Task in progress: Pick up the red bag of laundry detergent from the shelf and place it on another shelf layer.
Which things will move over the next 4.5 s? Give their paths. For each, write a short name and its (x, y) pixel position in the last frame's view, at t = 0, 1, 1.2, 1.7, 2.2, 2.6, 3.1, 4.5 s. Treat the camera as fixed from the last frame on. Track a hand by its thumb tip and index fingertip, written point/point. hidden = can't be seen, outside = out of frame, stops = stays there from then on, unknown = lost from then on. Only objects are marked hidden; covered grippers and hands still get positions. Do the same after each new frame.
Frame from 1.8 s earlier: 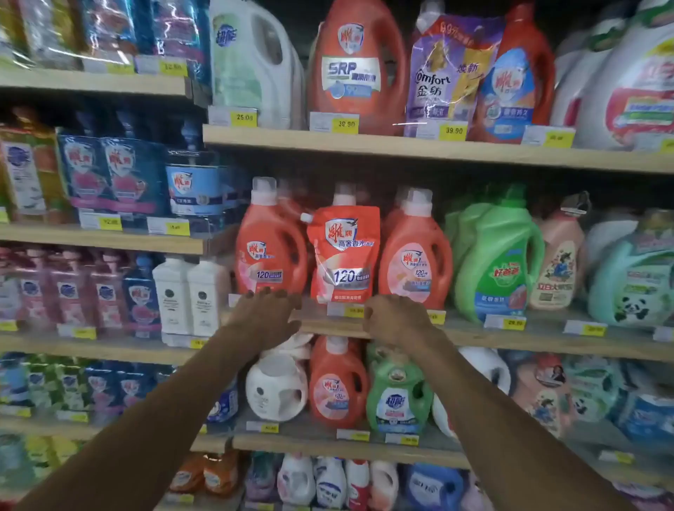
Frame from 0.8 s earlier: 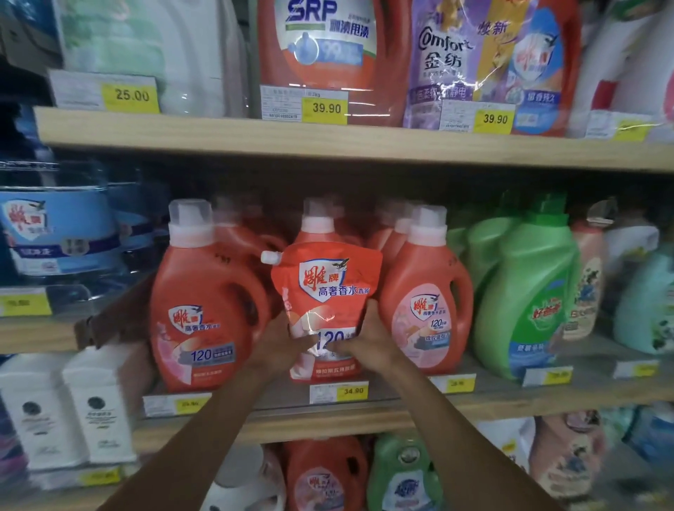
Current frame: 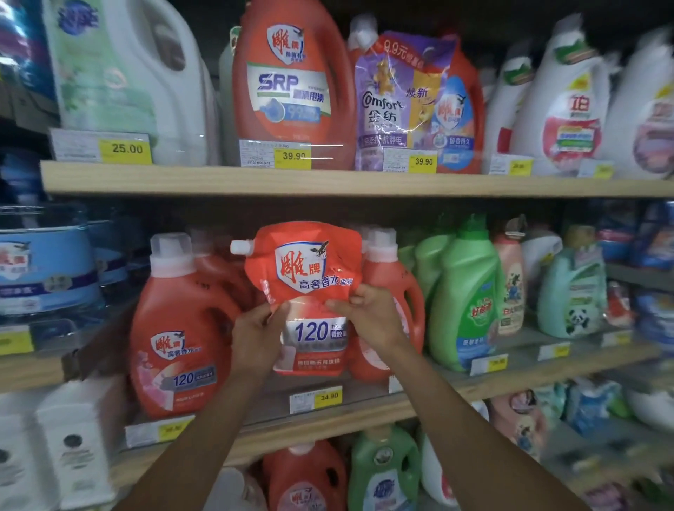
red detergent spout pouch: (309, 298) outside outside outside outside outside outside (619, 329)
left hand: (286, 304)/(283, 328) outside outside outside outside outside outside (640, 325)/(647, 322)
right hand: (326, 308)/(327, 294) outside outside outside outside outside outside (649, 321)/(655, 319)

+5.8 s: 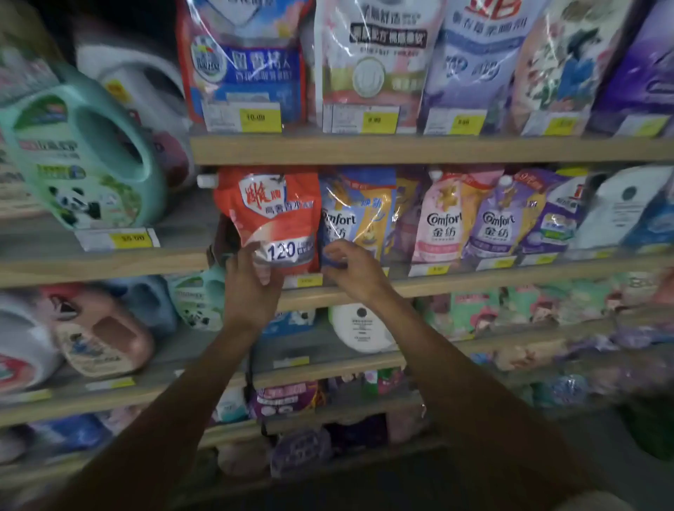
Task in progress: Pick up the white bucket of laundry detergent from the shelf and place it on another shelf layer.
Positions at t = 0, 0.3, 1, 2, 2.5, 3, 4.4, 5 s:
round white detergent bucket: (361, 325) (361, 325) (361, 325) (379, 330) (328, 403) outside hidden hidden
left hand: (282, 273)/(259, 245) (344, 327)/(340, 303) (346, 340)/(326, 320) (374, 349)/(368, 334) (319, 444)/(310, 408) outside unknown
right hand: (322, 272)/(324, 257) (352, 307)/(356, 305) (390, 329)/(403, 322) (387, 360)/(398, 328) (349, 445)/(362, 384) outside unknown

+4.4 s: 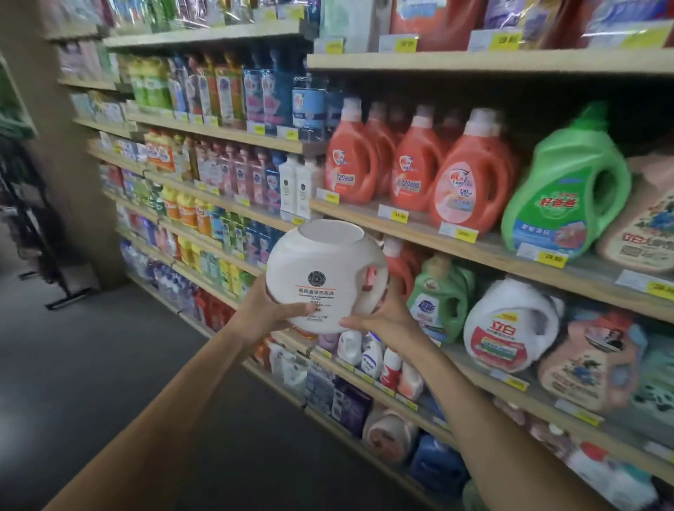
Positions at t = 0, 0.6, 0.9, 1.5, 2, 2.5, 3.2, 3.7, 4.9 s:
round white detergent bucket: (325, 276) (282, 236) (284, 230) (322, 249) (336, 248) (340, 248) (344, 244) (344, 244) (332, 232)
left hand: (319, 310)/(310, 273) (266, 255)/(266, 232) (269, 243)/(265, 220) (303, 262)/(309, 242) (319, 258)/(324, 240) (326, 255)/(329, 236) (333, 249)/(334, 231) (334, 247)/(335, 231) (320, 253)/(327, 246)
right hand: (341, 324)/(368, 277) (287, 269)/(317, 239) (285, 260)/(318, 237) (316, 275)/(346, 259) (330, 270)/(357, 256) (339, 264)/(362, 249) (346, 259)/(364, 245) (346, 258)/(364, 247) (345, 257)/(339, 252)

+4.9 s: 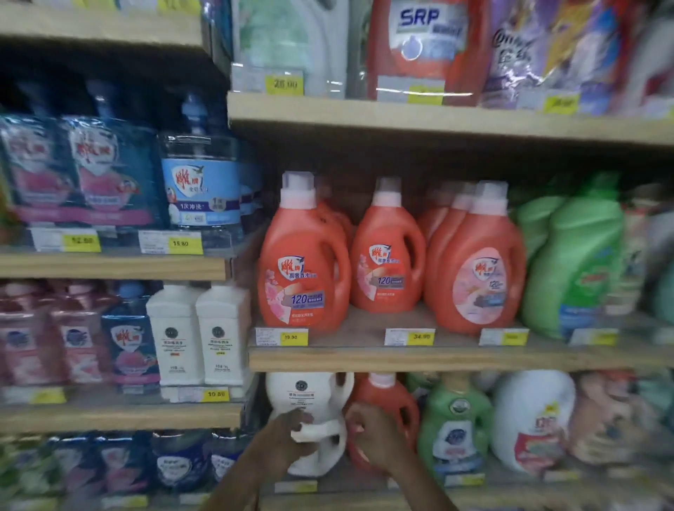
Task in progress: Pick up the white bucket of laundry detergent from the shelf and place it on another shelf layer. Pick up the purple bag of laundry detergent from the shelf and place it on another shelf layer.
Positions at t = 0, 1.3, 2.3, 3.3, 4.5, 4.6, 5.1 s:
purple Comfort spout pouch: (535, 53) (535, 53) (538, 52) (569, 49) outside outside outside
left hand: (308, 454)/(308, 428) outside/(656, 93) outside/(549, 24) (561, 76)/(559, 55) outside outside outside
right hand: (356, 437)/(344, 433) outside (553, 58)/(552, 63) (571, 93)/(582, 80) outside outside outside

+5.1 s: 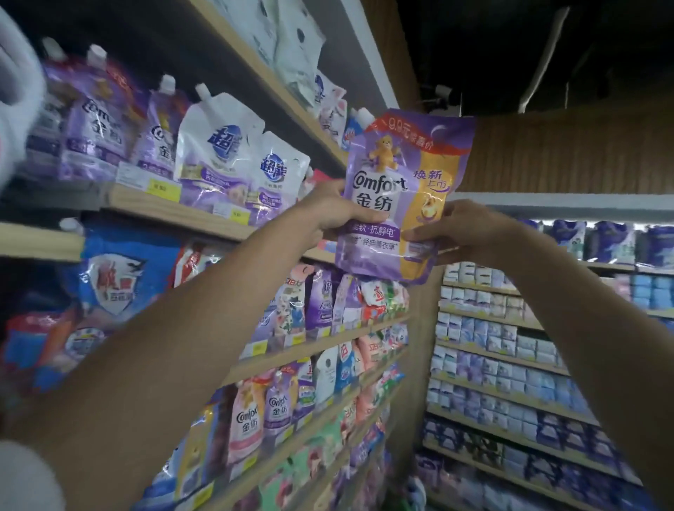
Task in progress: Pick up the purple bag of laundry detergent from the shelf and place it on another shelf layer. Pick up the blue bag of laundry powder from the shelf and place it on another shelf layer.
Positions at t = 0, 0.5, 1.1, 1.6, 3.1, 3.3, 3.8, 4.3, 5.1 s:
purple Comfort spout pouch: (398, 197) (318, 186) (215, 107) (177, 122) (180, 193) hidden hidden hidden hidden
left hand: (384, 221)/(372, 201) (302, 201)/(295, 186) (197, 117)/(182, 93) (152, 134)/(132, 107) (233, 265)/(225, 242) (273, 350)/(269, 328) (373, 432)/(359, 419) (401, 415)/(389, 411) (371, 374)/(363, 374)
right hand: (402, 238)/(406, 228) (318, 213)/(317, 208) (199, 134)/(206, 129) (162, 155)/(172, 150) (250, 280)/(253, 278) (296, 367)/(295, 358) (414, 422)/(408, 416) (439, 413)/(437, 410) (384, 374)/(383, 373)

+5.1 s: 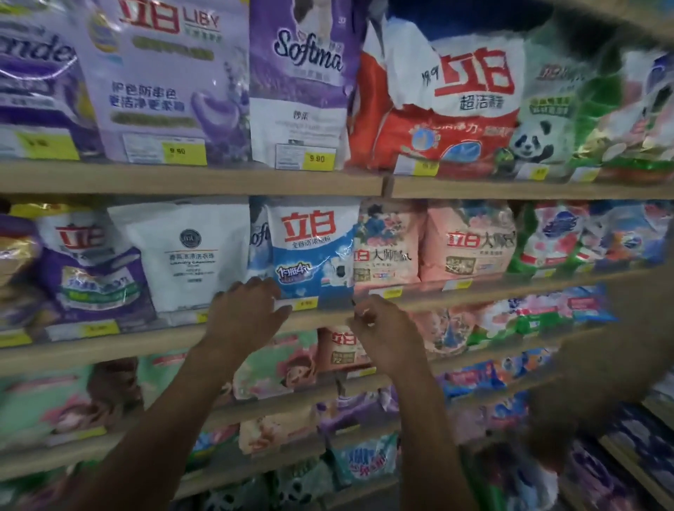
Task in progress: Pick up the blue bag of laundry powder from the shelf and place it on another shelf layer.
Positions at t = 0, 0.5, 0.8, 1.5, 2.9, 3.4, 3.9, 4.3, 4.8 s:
blue and white laundry powder bag: (313, 251) (318, 248) (316, 247) (320, 241) outside hidden hidden hidden outside
left hand: (294, 305)/(279, 294) (303, 278)/(288, 266) (315, 270)/(281, 258) (307, 279)/(295, 261) outside unknown
right hand: (348, 319)/(352, 314) (349, 275)/(353, 257) (336, 269)/(341, 245) (337, 275)/(339, 251) outside unknown

